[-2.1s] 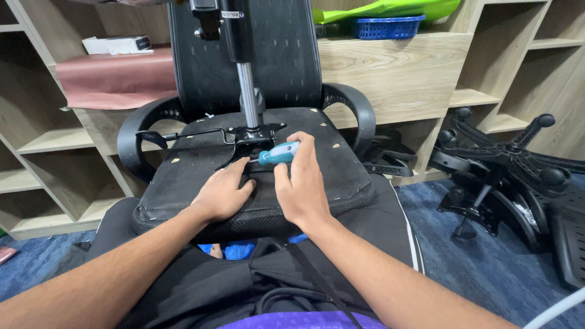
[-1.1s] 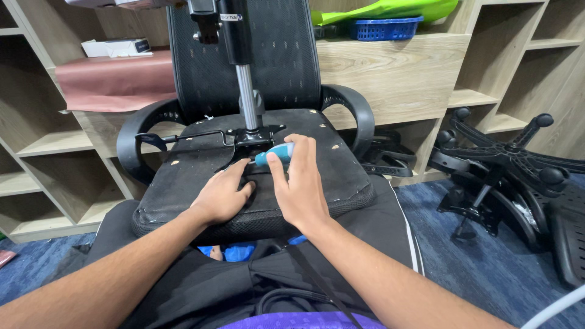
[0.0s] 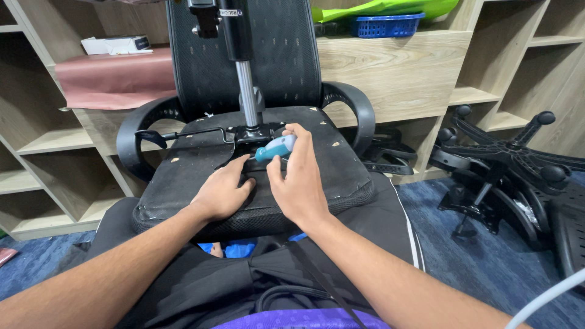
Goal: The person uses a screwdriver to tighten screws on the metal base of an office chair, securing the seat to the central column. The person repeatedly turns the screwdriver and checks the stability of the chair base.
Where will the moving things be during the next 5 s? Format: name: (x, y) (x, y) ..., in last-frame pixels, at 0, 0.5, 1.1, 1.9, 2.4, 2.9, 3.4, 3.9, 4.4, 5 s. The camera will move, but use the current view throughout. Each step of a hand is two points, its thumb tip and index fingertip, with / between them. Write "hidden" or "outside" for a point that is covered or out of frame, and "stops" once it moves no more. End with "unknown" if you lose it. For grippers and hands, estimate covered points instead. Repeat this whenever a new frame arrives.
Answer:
right hand: (275, 158)/(289, 125) (264, 157)/(286, 133) (275, 160)/(285, 126) (276, 158)/(284, 130) (273, 154)/(288, 123) (272, 151)/(281, 135) (275, 160)/(286, 138) (274, 159)/(285, 129) (260, 156)/(275, 135) (261, 170)/(268, 141)

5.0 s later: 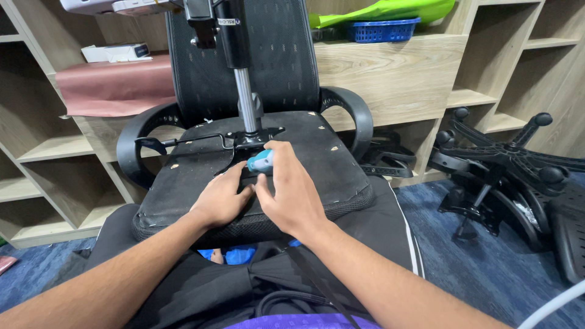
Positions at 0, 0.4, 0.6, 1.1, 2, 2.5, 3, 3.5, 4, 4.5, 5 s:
teal-handled screwdriver: (260, 163) (262, 159) (263, 159) (262, 162) (264, 162) (267, 163) (265, 161) (262, 163) (263, 163) (268, 156) (271, 156)
right hand: (260, 177)/(267, 148) (262, 167)/(271, 139) (269, 169)/(274, 136) (262, 163)/(271, 145) (264, 167)/(276, 143) (266, 167)/(278, 152) (273, 172)/(278, 139) (263, 163)/(272, 146) (265, 168)/(275, 147) (274, 160)/(289, 131) (280, 144)/(291, 130)

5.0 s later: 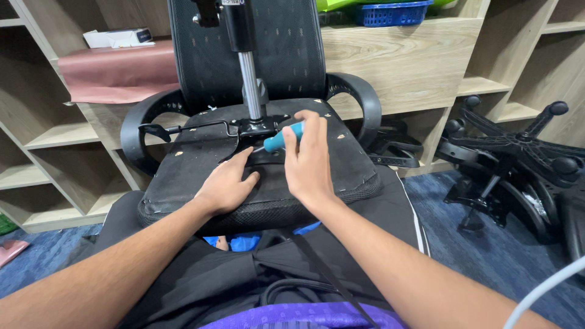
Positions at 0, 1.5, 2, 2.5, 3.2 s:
teal-handled screwdriver: (277, 140) (297, 128) (265, 83) (331, 206) (350, 204)
left hand: (258, 175)/(248, 146) (265, 176)/(249, 145) (263, 245)/(269, 173) (228, 226)/(247, 173) (228, 230)/(245, 175)
right hand: (287, 128)/(298, 114) (315, 105)/(333, 97) (265, 90)/(258, 60) (296, 238)/(282, 186) (294, 219)/(271, 180)

